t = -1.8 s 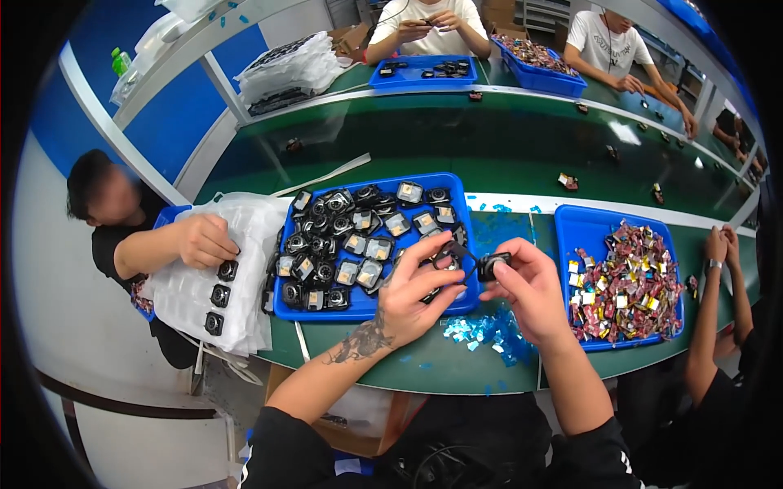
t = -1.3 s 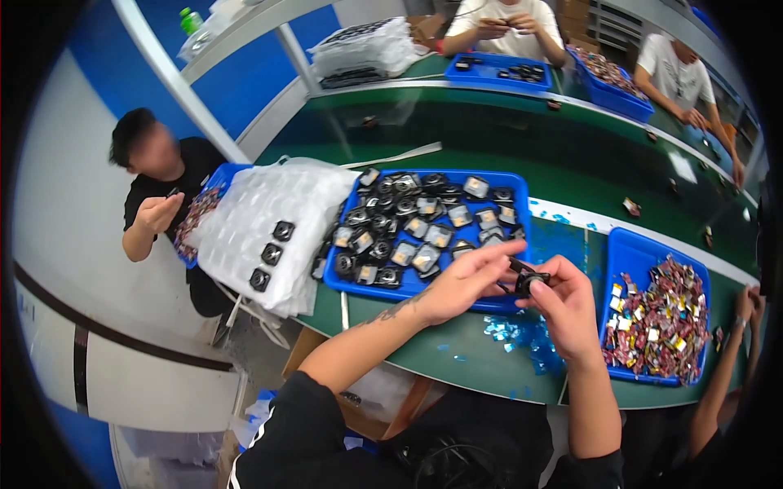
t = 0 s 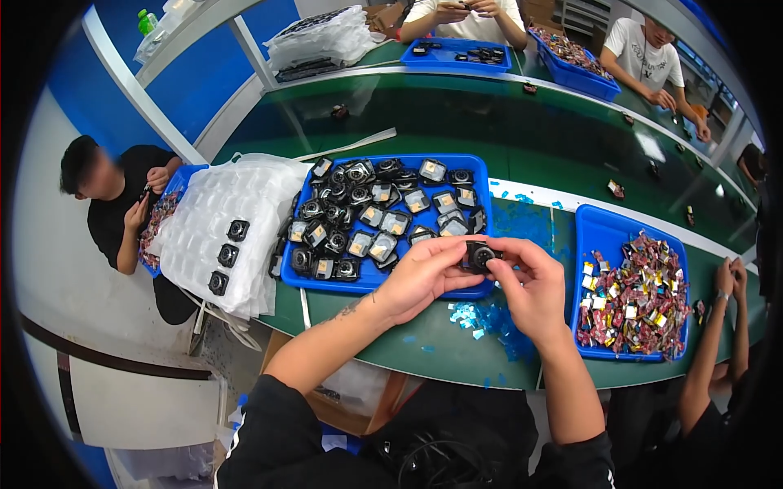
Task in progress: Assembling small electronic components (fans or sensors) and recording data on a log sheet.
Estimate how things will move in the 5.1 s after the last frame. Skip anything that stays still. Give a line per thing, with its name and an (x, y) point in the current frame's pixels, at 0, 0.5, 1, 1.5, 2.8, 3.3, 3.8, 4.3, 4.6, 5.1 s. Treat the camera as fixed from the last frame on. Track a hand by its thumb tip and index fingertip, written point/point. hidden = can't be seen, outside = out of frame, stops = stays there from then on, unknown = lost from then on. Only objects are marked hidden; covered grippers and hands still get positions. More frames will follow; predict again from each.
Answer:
black square module housing: (480, 257) (480, 258) (480, 256) (462, 264) (480, 272) (466, 292) (489, 282) (464, 261) (457, 253) (466, 253)
red circuit board with small battery: hidden hidden hidden hidden hidden hidden hidden (611, 274) (532, 311) (488, 299)
left hand: (462, 244)/(484, 241) (470, 255)/(490, 244) (466, 261)/(478, 252) (456, 242)/(477, 257) (470, 268)/(478, 249) (458, 260)/(485, 278) (478, 254)/(499, 271) (471, 267)/(466, 254) (469, 253)/(467, 244) (481, 263)/(482, 244)
right hand: (493, 262)/(491, 242) (491, 265)/(492, 244) (483, 269)/(490, 245) (477, 278)/(474, 249) (490, 277)/(487, 258) (473, 296)/(476, 275) (606, 294)/(605, 289) (615, 265)/(613, 254) (553, 286)/(563, 275) (501, 281)/(510, 275)

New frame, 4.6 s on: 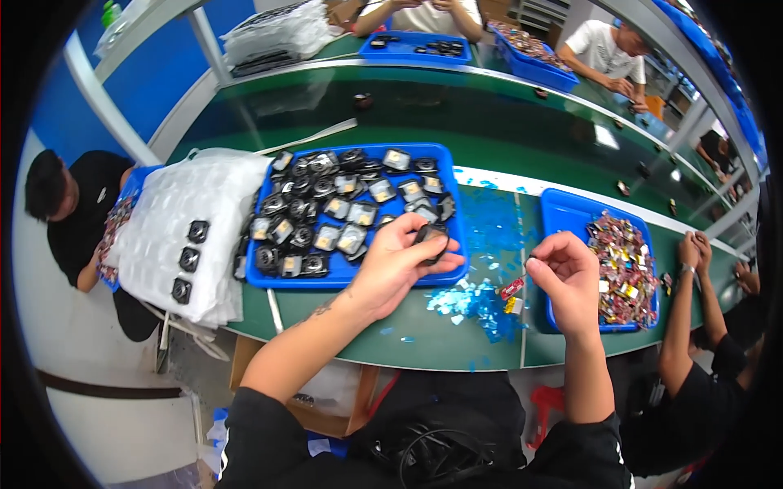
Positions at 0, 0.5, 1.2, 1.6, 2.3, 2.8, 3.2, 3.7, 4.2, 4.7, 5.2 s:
black square module housing: (431, 240) (426, 234) (438, 240) (435, 239) (447, 239) (487, 227) (492, 231) (503, 243) (484, 232) (482, 258) (484, 273)
red circuit board with small battery: (511, 291) (453, 275) (459, 258) (460, 253) (457, 279) (490, 257) (489, 261) (488, 278) (480, 263) (493, 277) (490, 296)
left hand: (443, 238)/(440, 230) (457, 247)/(455, 229) (465, 277)/(464, 267) (467, 268)/(467, 264) (452, 249)/(457, 212) (456, 259)/(462, 220) (458, 265)/(468, 224) (457, 270)/(470, 233) (449, 259)/(467, 250) (458, 277)/(470, 267) (465, 298)/(469, 285)
right hand: (530, 265)/(539, 254) (478, 264)/(487, 258) (476, 266)/(485, 260) (508, 268)/(501, 248) (481, 273)/(483, 264) (471, 253)/(474, 244) (472, 255)/(475, 248) (469, 257)/(488, 262) (468, 282)/(479, 267) (497, 279)/(495, 271) (486, 286)/(488, 291)

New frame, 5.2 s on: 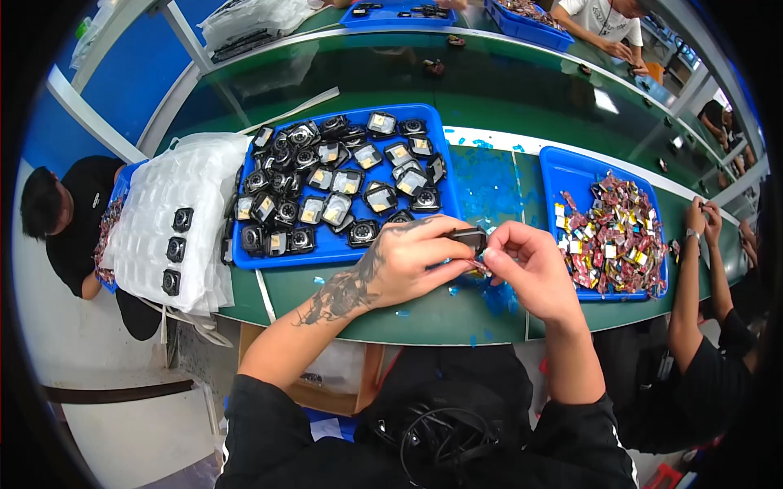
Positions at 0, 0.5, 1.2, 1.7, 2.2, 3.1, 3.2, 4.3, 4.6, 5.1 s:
black square module housing: (467, 238) (472, 241) (484, 229) (498, 114) (549, 128) stops
red circuit board with small battery: (477, 267) (479, 269) (480, 256) (499, 126) (549, 133) stops
black square module housing: hidden hidden hidden hidden (391, 217) (441, 212) (435, 212) (425, 199) (454, 215) (445, 207)
red circuit board with small battery: hidden hidden hidden hidden hidden hidden hidden (559, 200) (473, 280) (470, 236)
left hand: (462, 266)/(465, 252) (471, 267)/(468, 262) (469, 255)/(485, 227) (387, 223)/(366, 205) (396, 224)/(384, 211) (430, 199)/(450, 190) (431, 198)/(451, 190) (444, 209)/(451, 188) (474, 265)/(477, 247) (466, 246)/(464, 238)
right hand: (484, 253)/(487, 258) (484, 258)/(491, 236) (488, 243)/(504, 211) (500, 125)/(507, 112) (494, 142)/(491, 143) (569, 217)/(571, 208) (572, 219)/(573, 209) (562, 205)/(568, 206) (484, 241)/(492, 237) (476, 240)/(484, 233)

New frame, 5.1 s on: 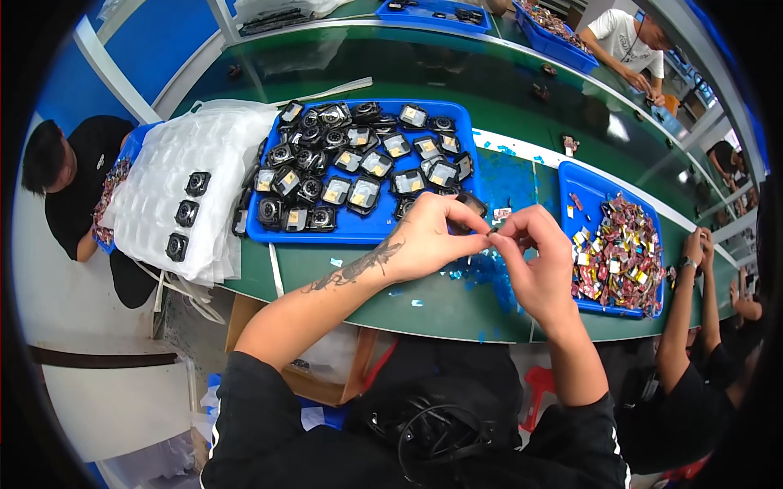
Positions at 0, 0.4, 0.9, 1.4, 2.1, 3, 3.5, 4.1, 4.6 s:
black square module housing: (471, 204) (457, 190) (458, 196) (476, 215) (485, 210) (497, 217) (497, 209) (494, 244) (491, 247)
red circuit board with small battery: (492, 235) (478, 222) (483, 227) (492, 242) (473, 257) (493, 254) (501, 237) (504, 268) (498, 270)
red circuit board with yellow battery: (502, 215) (502, 215) (542, 196) (580, 202) stops
left hand: (488, 244)/(484, 237) (485, 223)/(482, 219) (486, 226)/(479, 222) (489, 253)/(488, 248) (473, 212)/(488, 196) (484, 235)/(500, 214) (476, 217)/(495, 193) (482, 267)/(486, 257) (480, 267)/(483, 261)
right hand: (497, 240)/(507, 233) (535, 220)/(537, 211) (550, 218)/(557, 211) (547, 246)/(544, 227) (490, 242)/(491, 230) (499, 232)/(509, 230) (496, 257)/(505, 240) (506, 265)/(506, 261) (498, 263)/(505, 251)

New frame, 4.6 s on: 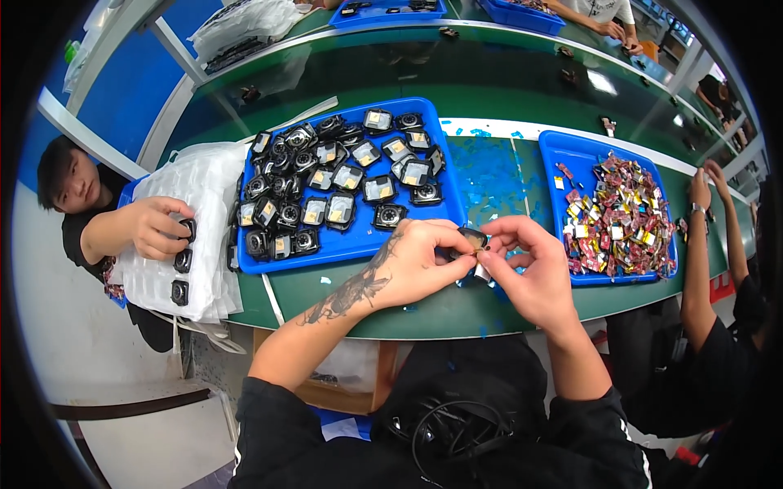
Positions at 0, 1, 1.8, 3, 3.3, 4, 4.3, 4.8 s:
black square module housing: (472, 240) (480, 224) (489, 90) (557, 100) stops
red circuit board with small battery: (481, 264) (479, 239) (489, 92) (536, 101) (548, 105) stops
white paper log pad: hidden (701, 180) (701, 180) (578, 213) (564, 222) (558, 221) (557, 221) (597, 194)
clear pen with black ink: hidden hidden (722, 141) (722, 141) (622, 144) (610, 163) (602, 157) (679, 143)
left hand: (468, 261)/(470, 254) (474, 244)/(486, 214) (444, 222)/(436, 173) (522, 220)/(498, 177) (511, 235)/(491, 184) (501, 247)/(486, 191) (500, 249)/(485, 191) (547, 214)/(534, 159)
right hand: (484, 254)/(490, 240) (487, 237)/(495, 225) (491, 89)/(501, 78) (706, 189)/(710, 167) (627, 166)/(634, 155) (609, 161)/(617, 162) (588, 168)/(603, 172) (621, 148)/(631, 148)

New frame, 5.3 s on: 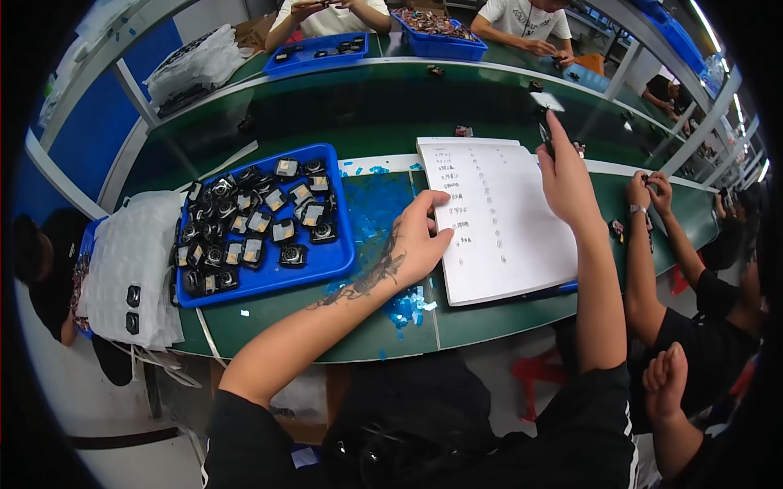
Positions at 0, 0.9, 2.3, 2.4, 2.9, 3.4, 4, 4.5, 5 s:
white paper log pad: (499, 220) (490, 214) (489, 190) (479, 186) (490, 196) (481, 206) stops
clear pen with black ink: (547, 137) (505, 245) hidden hidden hidden (537, 243) (526, 253) stops
left hand: (445, 235)/(441, 197) (449, 253)/(445, 214) (486, 298)/(485, 288) (501, 290)/(499, 280) (487, 302)/(488, 291) (456, 306)/(467, 285) (460, 305)/(465, 292) (460, 306)/(464, 294) unknown
right hand: (540, 154)/(539, 131) (475, 224)/(479, 209) unknown

